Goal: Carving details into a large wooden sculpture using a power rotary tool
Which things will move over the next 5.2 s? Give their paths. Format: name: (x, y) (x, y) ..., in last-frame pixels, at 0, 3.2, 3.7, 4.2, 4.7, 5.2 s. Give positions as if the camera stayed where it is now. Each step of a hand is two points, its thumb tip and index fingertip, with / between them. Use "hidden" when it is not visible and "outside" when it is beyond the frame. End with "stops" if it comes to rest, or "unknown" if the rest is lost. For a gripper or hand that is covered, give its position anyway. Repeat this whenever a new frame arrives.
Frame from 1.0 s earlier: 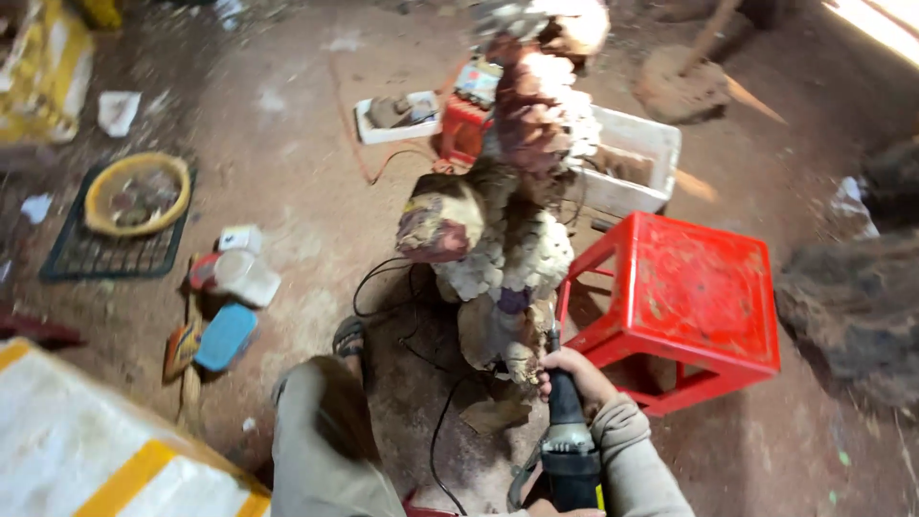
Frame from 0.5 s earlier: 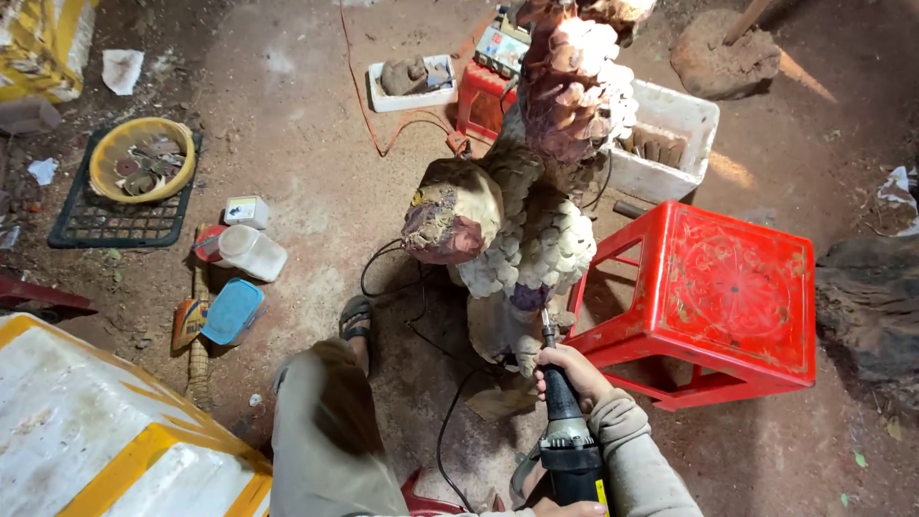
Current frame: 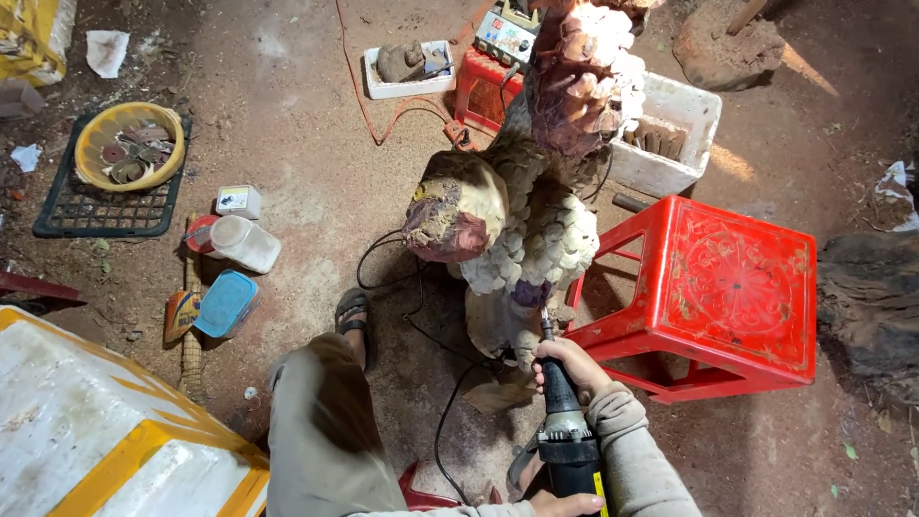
black corded rotary carving tool: (566, 428) (632, 416) (629, 418) (581, 431) (494, 408) (495, 410)
right hand: (539, 349)/(537, 352) (569, 344)/(575, 349) (575, 355)/(579, 365) (593, 348)/(586, 353) (527, 331)/(519, 320) (526, 334)/(516, 318)

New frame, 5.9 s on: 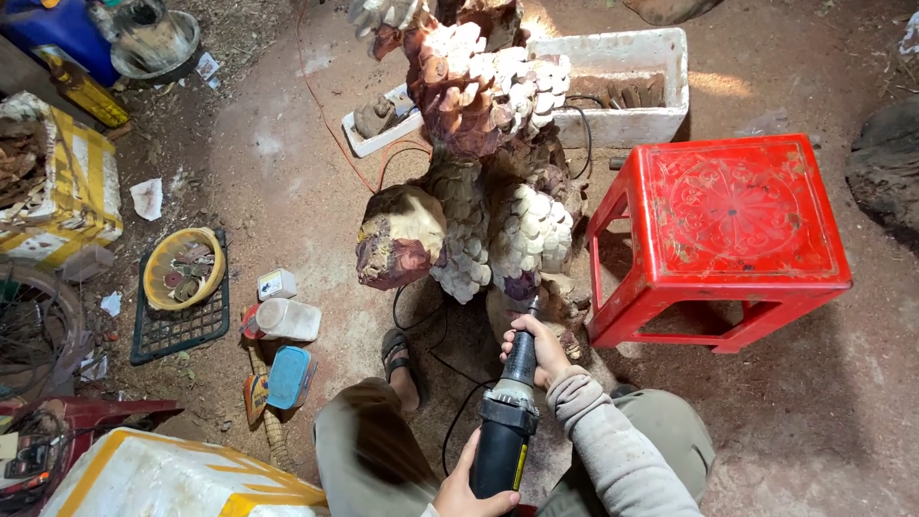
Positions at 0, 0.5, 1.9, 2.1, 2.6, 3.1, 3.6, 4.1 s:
black corded rotary carving tool: (511, 404) (522, 400) (529, 411) (529, 409) (528, 408) (531, 406) stops
left hand: (514, 498)/(481, 428) (527, 492)/(495, 420) (543, 475)/(523, 433) (543, 475)/(524, 436) (543, 476)/(523, 434) (546, 473)/(528, 438) (548, 475)/(530, 438) (554, 473)/(531, 433)

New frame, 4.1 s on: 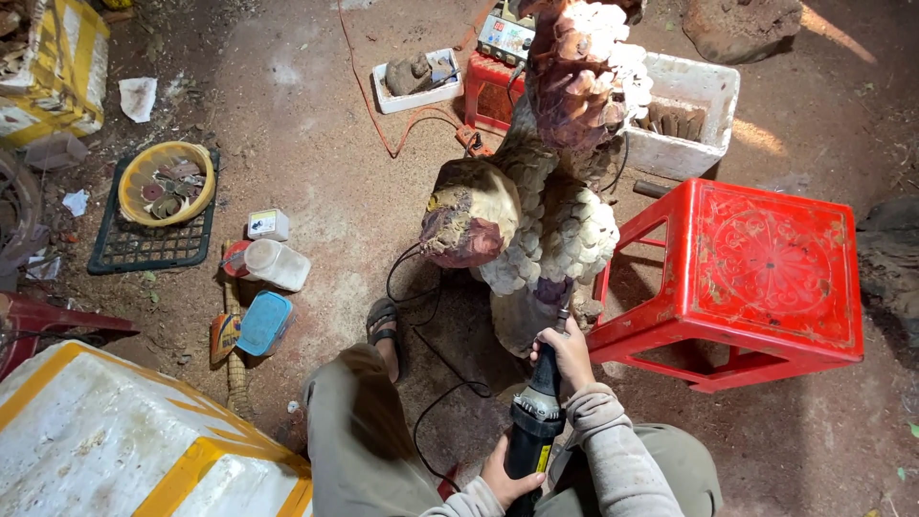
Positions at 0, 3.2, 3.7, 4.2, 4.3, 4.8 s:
black corded rotary carving tool: (538, 411) (667, 435) (542, 431) (538, 424) stops
left hand: (541, 476)/(522, 432) (653, 506)/(665, 480) (539, 480)/(539, 464) (537, 472)/(538, 457) stops
right hand: (545, 335)/(546, 325) (656, 347)/(650, 322) (550, 353)/(547, 338) (547, 345)/(547, 342) stops

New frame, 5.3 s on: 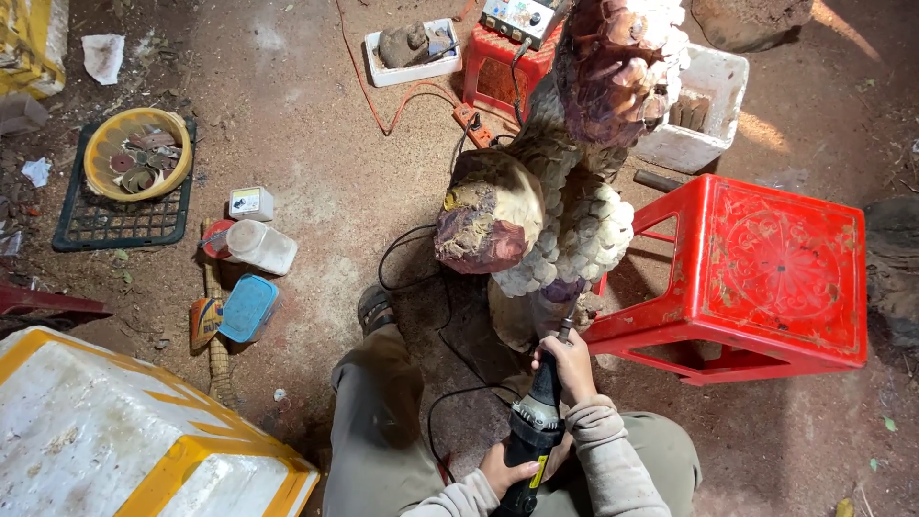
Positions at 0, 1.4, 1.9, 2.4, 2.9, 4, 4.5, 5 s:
black corded rotary carving tool: (537, 418) (531, 419) (535, 417) (534, 418) (535, 417) (583, 447) (577, 443) (575, 436)
right hand: (547, 341)/(547, 339) (542, 343)/(541, 342) (548, 346)/(548, 338) (544, 347)/(543, 338) (544, 345)/(546, 341) (556, 368)/(556, 364) (548, 363)/(552, 361) (551, 357)/(551, 357)

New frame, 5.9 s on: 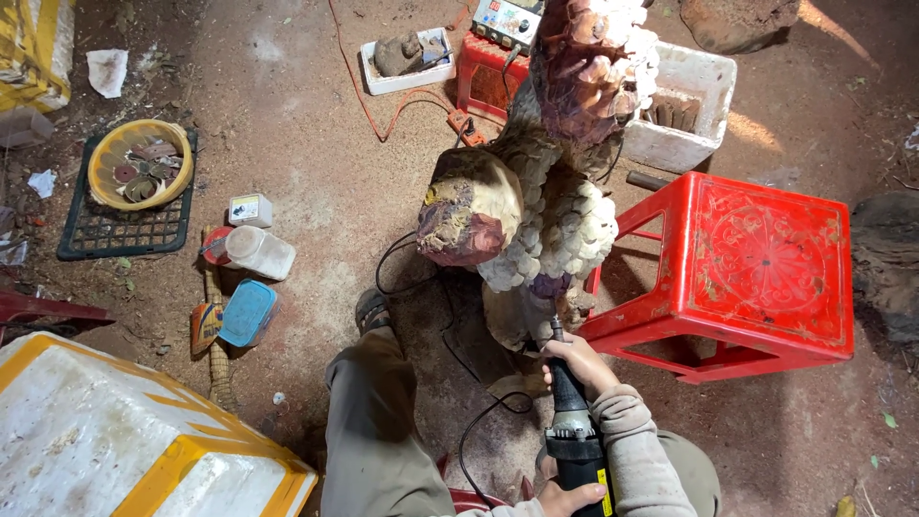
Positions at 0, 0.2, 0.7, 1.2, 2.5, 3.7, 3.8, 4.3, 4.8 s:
black corded rotary carving tool: (573, 429) (574, 429) (595, 414) (543, 395) (484, 377) (501, 400) stops
left hand: (597, 488)/(598, 468) (598, 488)/(599, 468) (606, 484)/(606, 477) (524, 467)/(516, 409) (463, 462)/(456, 376) (498, 445)/(490, 407) stops
right hand: (549, 348)/(546, 349) (550, 348)/(548, 350) (586, 338)/(581, 342) (587, 324)/(583, 321) (533, 307)/(528, 310) (531, 337)/(529, 332) stops

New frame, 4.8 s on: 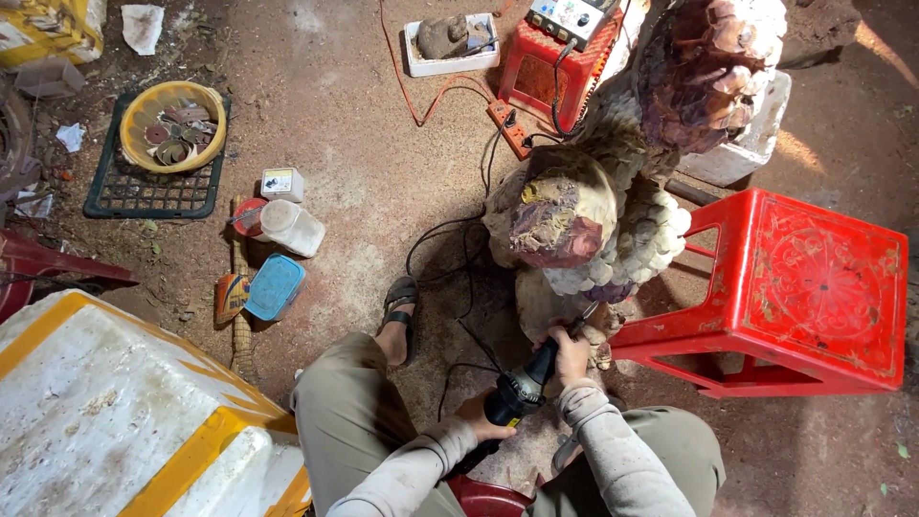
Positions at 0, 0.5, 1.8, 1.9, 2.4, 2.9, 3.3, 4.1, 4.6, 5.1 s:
black corded rotary carving tool: (518, 388) (518, 387) (514, 387) (514, 387) (513, 386) (512, 392) (520, 413) (528, 402) stops
left hand: (512, 434)/(504, 399) (511, 433)/(504, 398) (507, 431)/(501, 394) (507, 432)/(501, 394) (505, 432)/(501, 396) (510, 440)/(502, 407) (526, 465)/(512, 442) (526, 452)/(512, 424) stops
right hand: (556, 330)/(553, 322) (555, 327)/(552, 323) (551, 325)/(546, 326) (551, 325)/(545, 326) (547, 325)/(544, 321) (534, 323)/(533, 322) (533, 334)/(532, 342) (555, 327)/(547, 333) stops

